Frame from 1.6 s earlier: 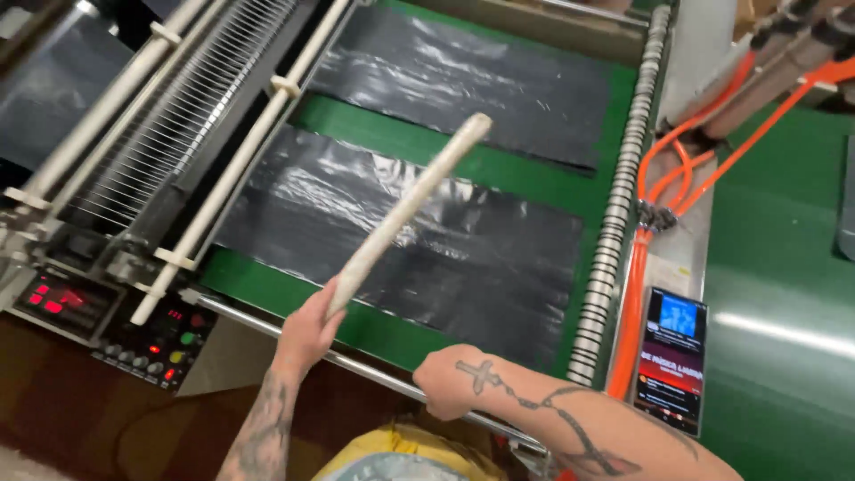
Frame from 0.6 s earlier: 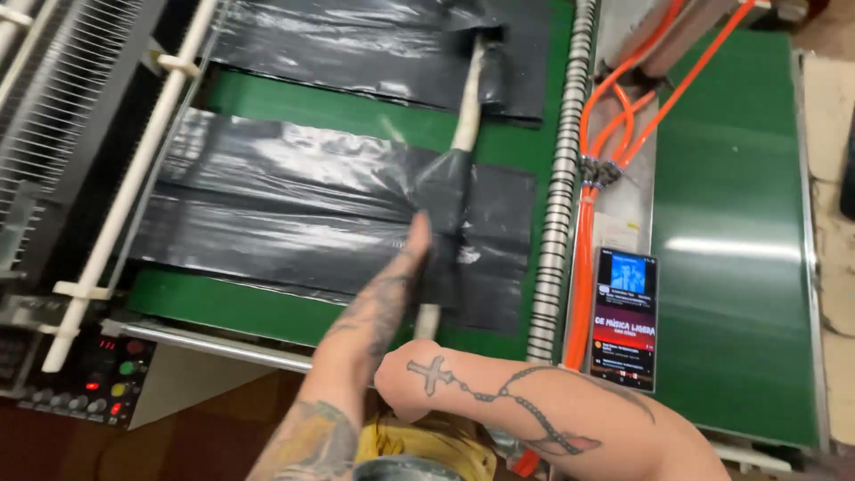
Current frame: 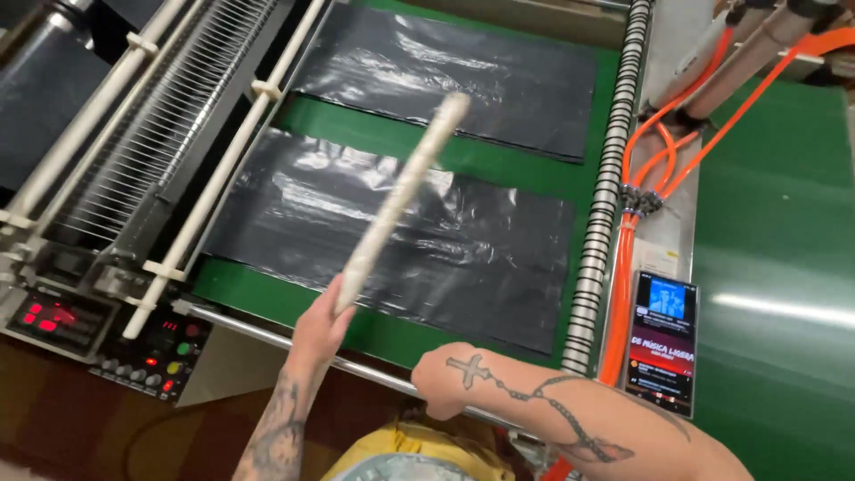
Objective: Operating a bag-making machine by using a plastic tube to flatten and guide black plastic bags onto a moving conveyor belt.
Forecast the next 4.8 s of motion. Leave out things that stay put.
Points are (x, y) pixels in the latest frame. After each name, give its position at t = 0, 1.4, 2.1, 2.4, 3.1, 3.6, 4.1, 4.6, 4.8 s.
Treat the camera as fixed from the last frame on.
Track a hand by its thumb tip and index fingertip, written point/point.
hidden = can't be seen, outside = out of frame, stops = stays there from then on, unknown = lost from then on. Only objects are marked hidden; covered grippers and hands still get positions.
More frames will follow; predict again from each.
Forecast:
long whitish plastic tube: (385, 224) (429, 233) (237, 210) (387, 178) (396, 234) (232, 199) (463, 187) (425, 225) (313, 217)
left hand: (354, 305)/(345, 270) (428, 244)/(429, 223) (251, 252)/(225, 230) (366, 183)/(369, 170) (383, 272)/(379, 239) (247, 281)/(216, 259) (464, 198)/(459, 181) (419, 246)/(419, 221) (306, 308)/(287, 278)
right hand: (438, 398)/(450, 401) (441, 402)/(455, 404) (428, 420)/(448, 412) (422, 399)/(439, 399) (439, 404)/(447, 406) (441, 405)/(446, 409) (435, 418)/(443, 410) (434, 407)/(451, 416) (430, 409)/(444, 408)

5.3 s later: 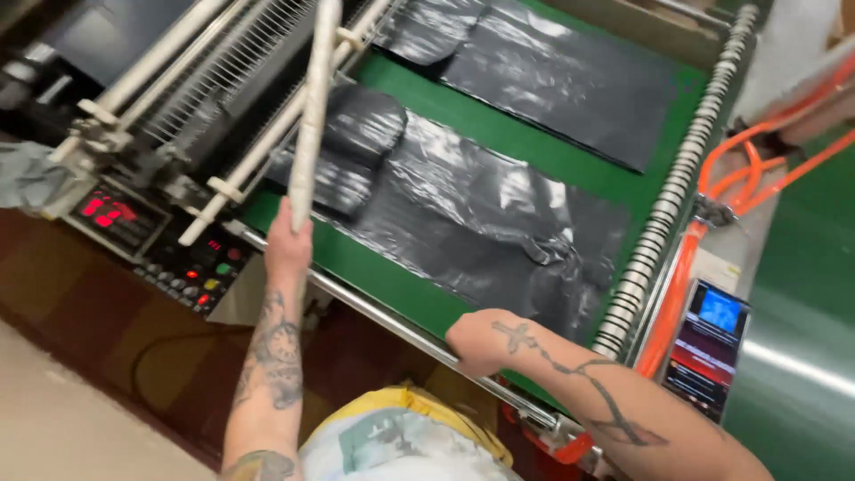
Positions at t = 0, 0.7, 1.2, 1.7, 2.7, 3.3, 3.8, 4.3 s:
long whitish plastic tube: (305, 167) (551, 205) (348, 167) (332, 136) (338, 181) (334, 187) (320, 144) (550, 206)
left hand: (311, 224)/(289, 200) (559, 207)/(553, 194) (347, 243)/(328, 214) (337, 193)/(318, 164) (333, 272)/(311, 252) (331, 274)/(308, 252) (331, 159)/(308, 137) (549, 211)/(548, 192)
right hand: (469, 365)/(486, 367) (468, 369)/(475, 377) (468, 366)/(484, 372) (468, 365)/(485, 372) (444, 380)/(454, 373) (444, 381)/(454, 369) (416, 359)/(417, 327) (448, 360)/(447, 367)

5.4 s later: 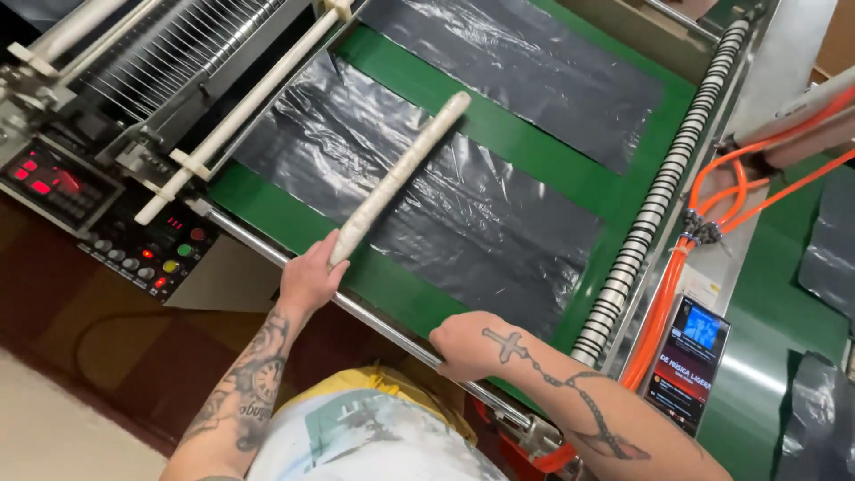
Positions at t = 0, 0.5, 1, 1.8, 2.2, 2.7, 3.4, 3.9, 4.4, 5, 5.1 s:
long whitish plastic tube: (390, 187) (306, 114) (550, 195) (333, 190) (292, 128) (557, 223) (343, 169) (357, 119) (555, 210) (317, 159) (308, 135)
left hand: (347, 267)/(337, 234) (318, 155)/(293, 122) (557, 196)/(557, 189) (332, 248)/(311, 219) (303, 174)/(280, 140) (556, 234)/(547, 213) (325, 251)/(309, 219) (372, 143)/(353, 112) (552, 211)/(545, 198) (302, 239)/(285, 207) (296, 223)/(274, 190)
right hand: (443, 370)/(463, 365) (443, 368)/(454, 354) (455, 364)/(457, 372) (443, 373)/(462, 362) (424, 351)/(430, 317) (437, 376)/(453, 371) (445, 383)/(470, 375) (439, 356)/(461, 356) (446, 367)/(458, 366) (436, 367)/(462, 356) (436, 364)/(454, 345)

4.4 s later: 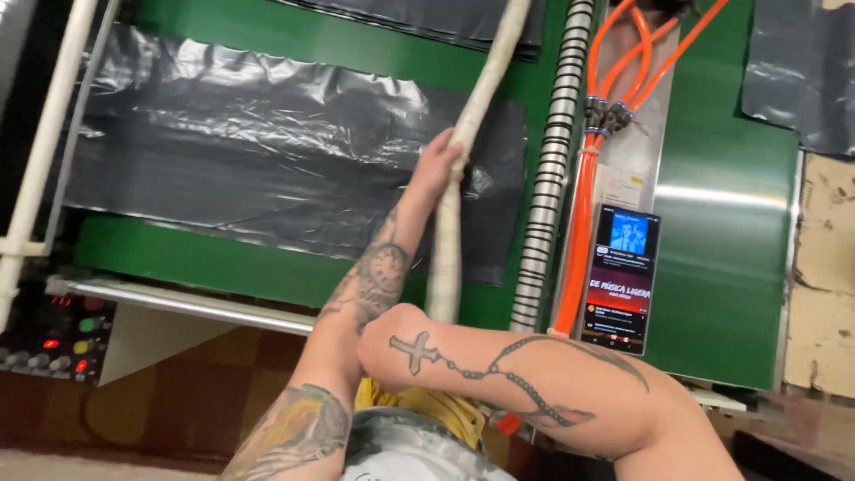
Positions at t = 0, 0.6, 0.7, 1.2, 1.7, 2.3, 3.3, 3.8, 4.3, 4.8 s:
long whitish plastic tube: (462, 140) (153, 196) (121, 175) (279, 98) (396, 151) (119, 217) (409, 171) (138, 182) (203, 107) (446, 151)
left hand: (457, 145)/(449, 129) (186, 288)/(146, 264) (166, 277)/(120, 252) (301, 117)/(274, 89) (398, 157)/(402, 132) (167, 260)/(109, 242) (404, 191)/(404, 157) (182, 280)/(135, 256) (222, 149)/(183, 116) (453, 161)/(444, 139)
right hand: (384, 370)/(398, 362) (367, 383)/(391, 361) (366, 381)/(381, 351) (334, 366)/(330, 331) (391, 385)/(395, 386) (366, 383)/(370, 351) (380, 393)/(388, 387) (380, 395)/(399, 376) (366, 384)/(375, 364) (379, 374)/(394, 373)

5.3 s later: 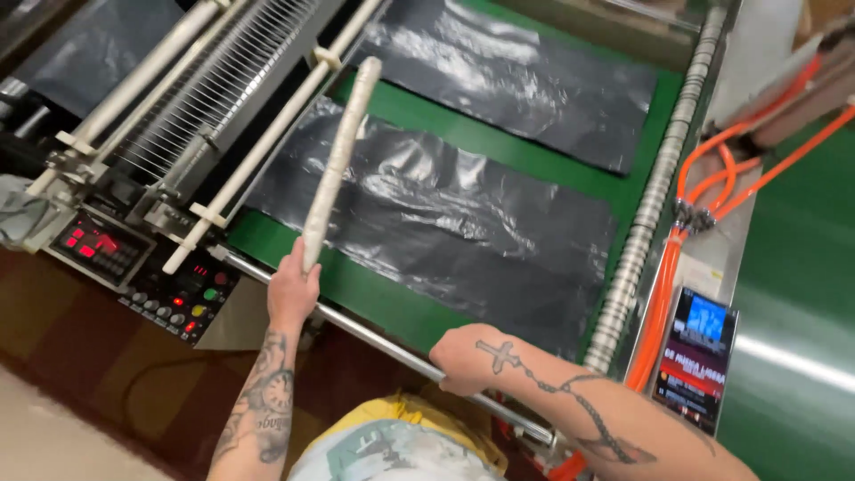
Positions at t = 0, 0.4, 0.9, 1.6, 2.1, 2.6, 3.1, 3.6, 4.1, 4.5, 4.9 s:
long whitish plastic tube: (329, 187) (304, 145) (563, 217) (279, 182) (326, 147) (538, 208) (533, 195) (341, 103) (527, 200) (421, 180) (314, 205)
left hand: (318, 266)/(301, 237) (312, 180)/(294, 149) (565, 221)/(558, 207) (293, 248)/(268, 223) (335, 173)/(317, 145) (532, 234)/(528, 201) (533, 223)/(526, 189) (358, 117)/(340, 88) (532, 202)/(526, 185) (380, 251)/(376, 216) (323, 247)/(298, 222)
right hand: (446, 378)/(461, 376) (439, 366)/(454, 361) (461, 372)/(467, 382) (451, 365)/(467, 359) (407, 340)/(415, 312) (459, 368)/(464, 383) (453, 327)/(455, 330) (452, 345)/(450, 344) (438, 392)/(440, 398) (453, 362)/(452, 370) (443, 364)/(441, 372)

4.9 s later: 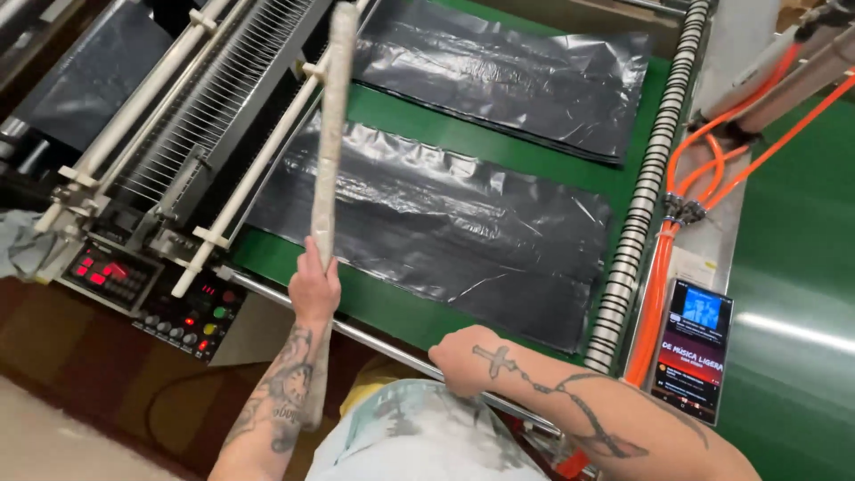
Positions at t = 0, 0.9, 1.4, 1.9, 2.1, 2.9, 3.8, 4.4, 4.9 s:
long whitish plastic tube: (323, 220) (398, 227) (348, 203) (337, 195) (307, 207) (486, 189) (336, 211) (305, 212) (379, 158)
left hand: (335, 260)/(310, 238) (346, 301)/(341, 271) (312, 295)/(301, 270) (304, 292)/(292, 268) (297, 289)/(282, 267) (494, 181)/(487, 169) (324, 284)/(307, 261) (310, 255)/(285, 233) (393, 171)/(383, 160)
right hand: (459, 367)/(457, 375) (404, 432)/(428, 423) (364, 414)/(404, 414) (405, 422)/(408, 424) (413, 401)/(416, 401) (436, 388)/(442, 370) (442, 394)/(446, 372) (440, 388)/(445, 369) (451, 374)/(448, 375)

